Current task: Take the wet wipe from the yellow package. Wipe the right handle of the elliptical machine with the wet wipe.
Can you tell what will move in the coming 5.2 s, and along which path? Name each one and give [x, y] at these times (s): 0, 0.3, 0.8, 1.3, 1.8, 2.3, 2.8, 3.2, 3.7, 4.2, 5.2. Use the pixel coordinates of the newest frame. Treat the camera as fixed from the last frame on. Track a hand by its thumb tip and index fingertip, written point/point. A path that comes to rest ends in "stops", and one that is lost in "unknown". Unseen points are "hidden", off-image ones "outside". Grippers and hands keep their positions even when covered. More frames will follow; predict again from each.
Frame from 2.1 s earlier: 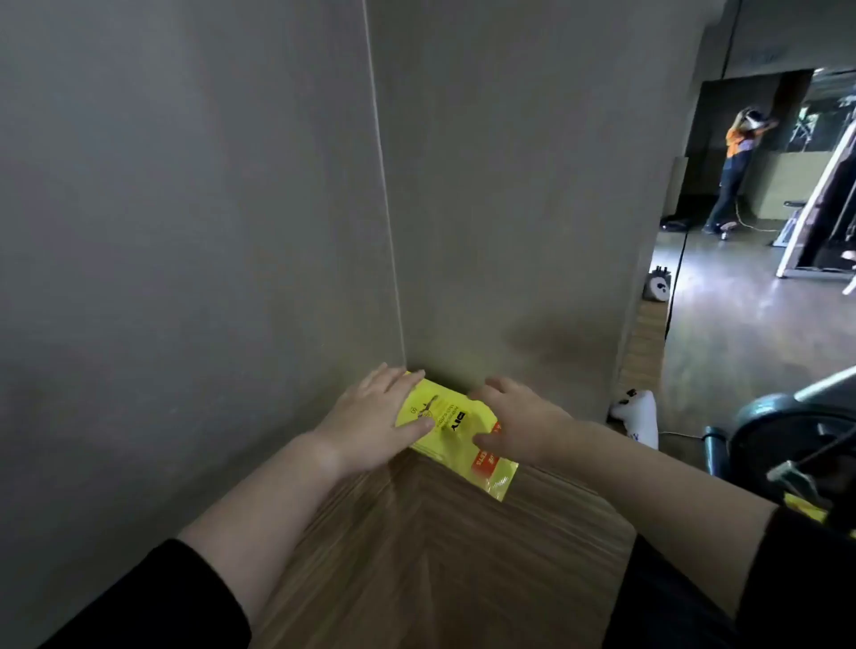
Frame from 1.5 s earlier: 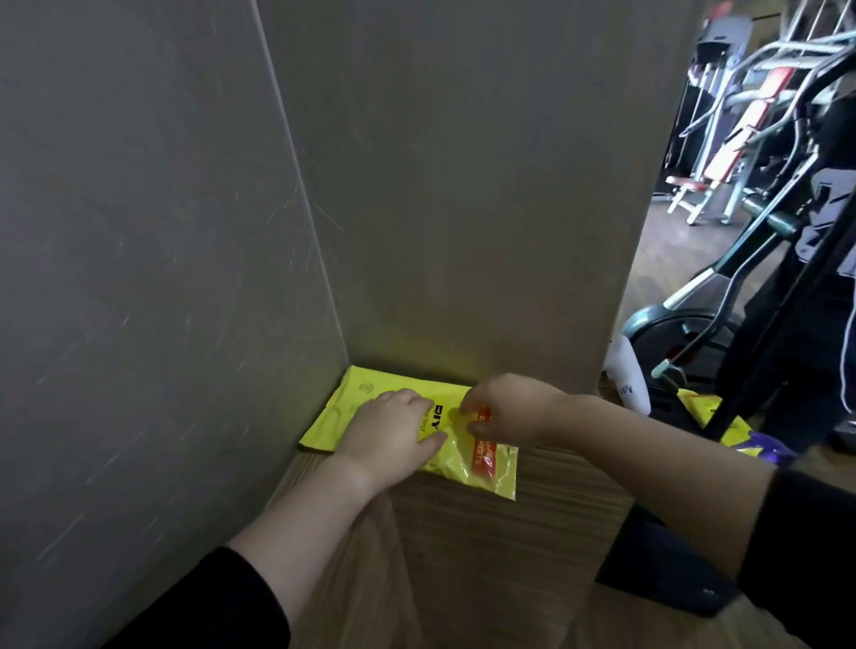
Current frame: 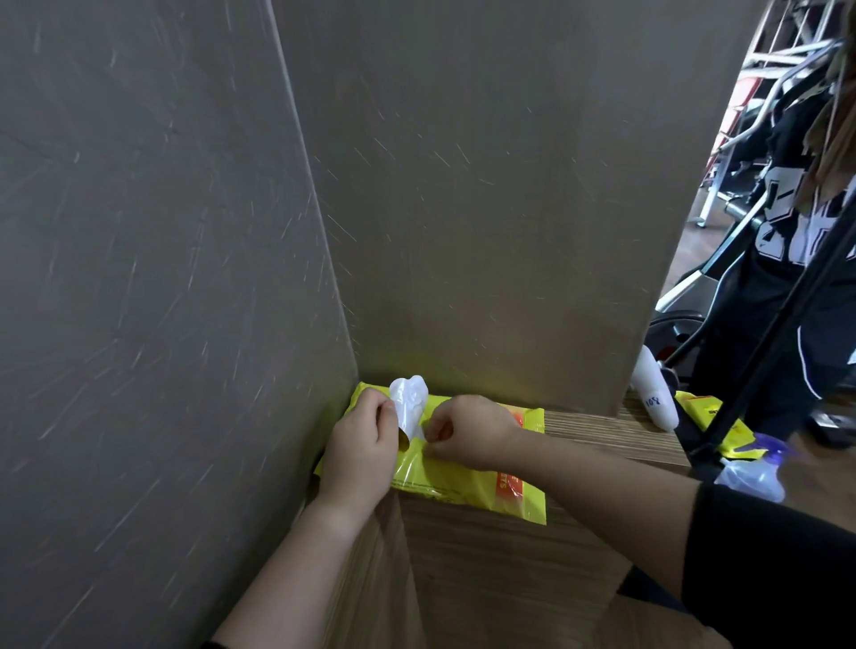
white wet wipe: hidden hidden [438, 419] [456, 363] [470, 353] [500, 354] [688, 412] outside hidden hidden hidden
left hand: [383, 404]/[382, 426] [383, 403]/[380, 427] [381, 408]/[378, 431] [417, 410]/[418, 435] [456, 448]/[461, 417] [484, 342]/[495, 349] [675, 330]/[668, 367] outside unknown
right hand: [429, 441]/[436, 446] [426, 420]/[439, 434] [448, 398]/[458, 404] [482, 336]/[490, 342] [489, 327]/[495, 332] [511, 316]/[519, 312] [757, 357]/[764, 355] outside unknown

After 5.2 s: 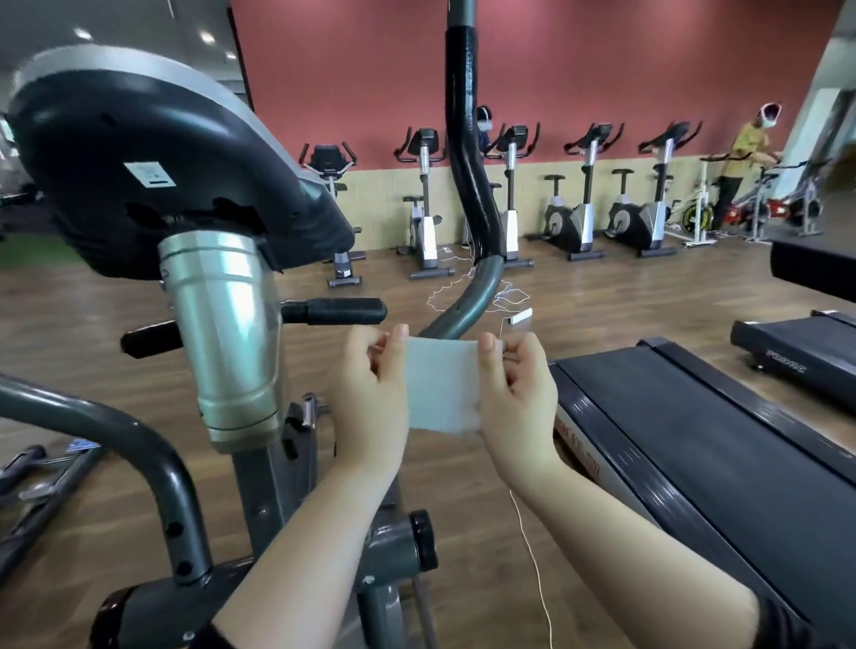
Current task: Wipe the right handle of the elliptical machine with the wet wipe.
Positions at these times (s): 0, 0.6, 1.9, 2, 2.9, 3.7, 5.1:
white wet wipe: [443, 384] [457, 365] [483, 293] [482, 292] [468, 303] [394, 354] [447, 311]
left hand: [399, 326]/[397, 352] [432, 318]/[424, 335] [466, 265]/[458, 271] [468, 266]/[461, 272] [494, 319]/[474, 300] [405, 392]/[399, 361] [388, 392]/[373, 353]
right hand: [488, 335]/[493, 367] [492, 335]/[494, 351] [508, 277]/[520, 274] [507, 276]/[520, 271] [497, 285]/[468, 267] [403, 341]/[423, 349] [457, 279]/[463, 291]

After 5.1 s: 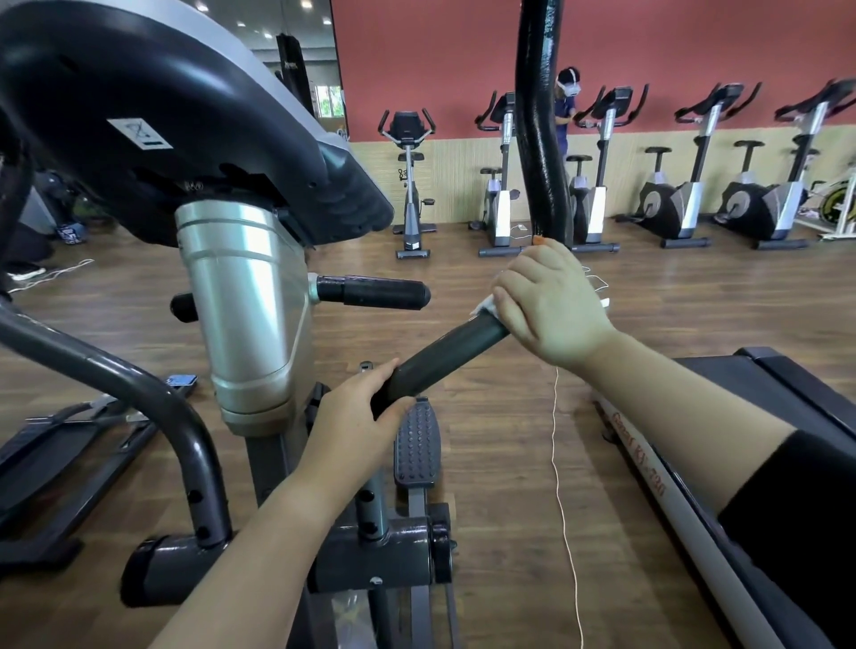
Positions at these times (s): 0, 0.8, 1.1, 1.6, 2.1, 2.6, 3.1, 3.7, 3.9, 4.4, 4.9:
white wet wipe: [488, 308] [487, 311] [456, 333] [401, 373] [387, 381] [394, 374] [410, 362] [384, 381] [365, 399] hidden hidden
left hand: [409, 394]/[399, 348] [408, 395]/[398, 349] [410, 396]/[398, 349] [390, 413]/[379, 362] [342, 419]/[334, 371] [280, 427]/[309, 377] [254, 444]/[274, 376] [267, 450]/[274, 376] [271, 452]/[276, 376] [276, 454]/[277, 373] [280, 455]/[275, 374]
right hand: [503, 272]/[512, 286] [498, 280]/[511, 293] [465, 310]/[483, 321] [413, 367]/[419, 354] [394, 365]/[413, 373] [407, 359]/[425, 364] [420, 349]/[442, 355] [389, 372]/[408, 368] [370, 393]/[390, 382] [358, 434]/[372, 413] [361, 528]/[341, 490]

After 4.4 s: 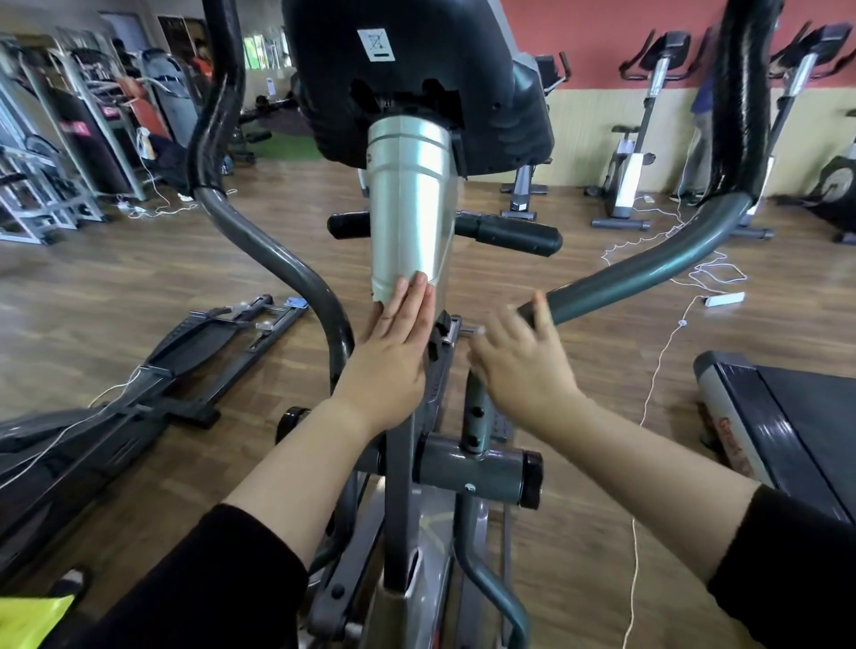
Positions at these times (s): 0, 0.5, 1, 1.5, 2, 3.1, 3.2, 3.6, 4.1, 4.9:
white wet wipe: hidden hidden hidden [419, 462] hidden [489, 457] [490, 457] [492, 456] [523, 443] [480, 407]
left hand: [412, 355]/[425, 286] [414, 357]/[423, 286] [416, 355]/[423, 286] [425, 354]/[427, 289] stops
right hand: [482, 355]/[495, 340] [468, 438]/[453, 404] [469, 438]/[457, 400] [433, 491]/[438, 447] [390, 479]/[425, 419] [454, 468]/[500, 448] [446, 463]/[493, 446] [453, 472]/[500, 444] [527, 438]/[512, 451] [455, 403]/[472, 408]

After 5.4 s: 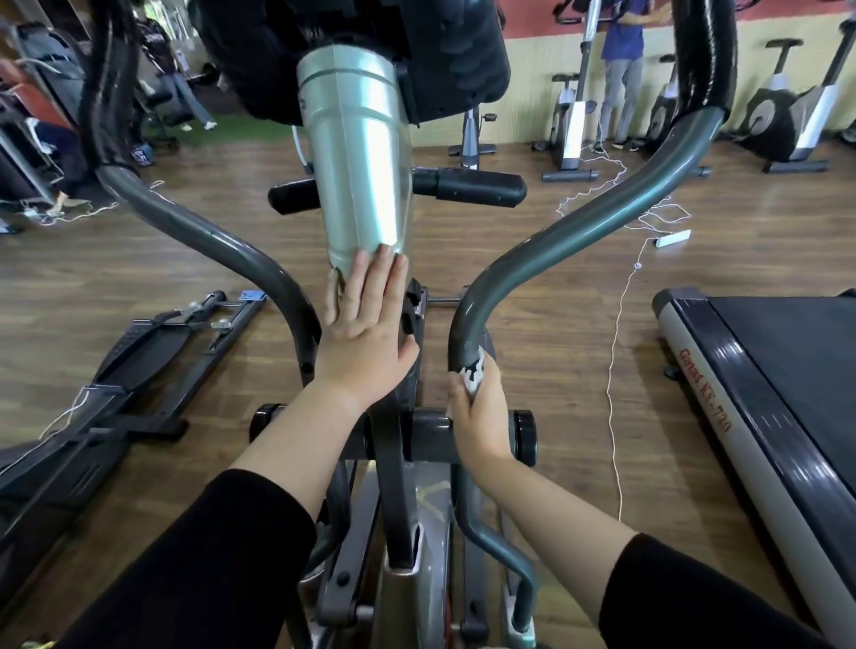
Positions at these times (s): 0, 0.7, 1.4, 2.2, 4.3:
white wet wipe: [472, 376] [482, 309] [509, 276] [626, 199] hidden
left hand: [405, 333]/[393, 251] [405, 333]/[389, 253] [396, 331]/[388, 258] [493, 278]/[492, 243] [707, 76]/[705, 98]
right hand: [454, 375]/[466, 346] [454, 295]/[469, 299] [496, 246]/[486, 270] [622, 160]/[602, 185] outside

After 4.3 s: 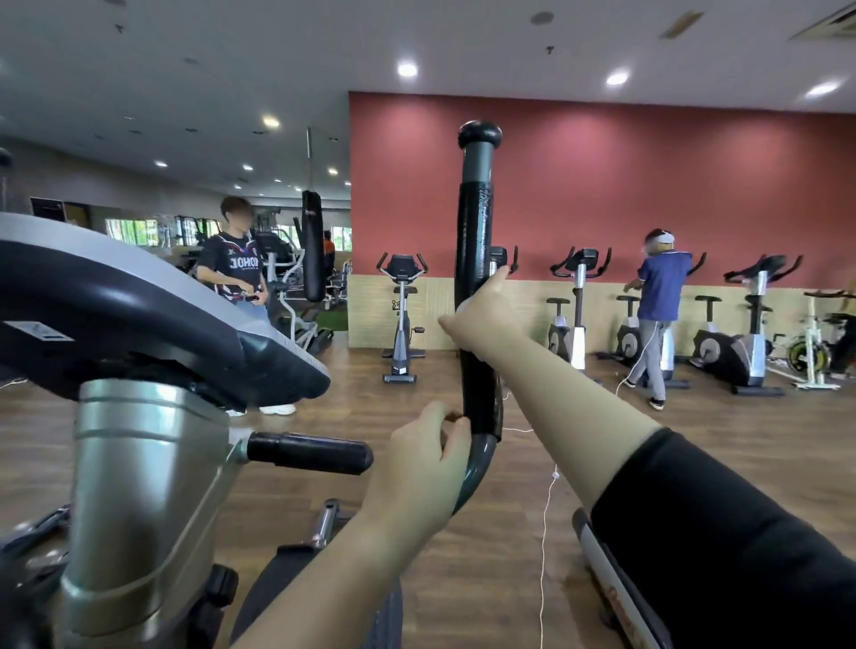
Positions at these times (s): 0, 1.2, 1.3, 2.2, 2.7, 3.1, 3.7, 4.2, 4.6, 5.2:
white wet wipe: hidden [470, 285] [470, 300] [470, 176] [463, 196] [461, 119] [477, 118] [466, 139] [459, 154] [459, 154]
left hand: [463, 415]/[469, 428] [494, 382]/[476, 401] [493, 380]/[476, 400] [498, 329]/[456, 303] [495, 326]/[467, 289] [491, 309]/[471, 256] [491, 312]/[469, 260] [495, 264]/[492, 206] [496, 269]/[496, 213] [497, 272]/[496, 213]
right hand: [448, 314]/[510, 271] [444, 296]/[474, 303] [443, 291]/[473, 317] [442, 173]/[532, 135] [450, 187]/[513, 146] [458, 105]/[496, 44] [463, 101]/[473, 135] [458, 104]/[467, 141] [456, 114]/[463, 142] [439, 131]/[449, 152]

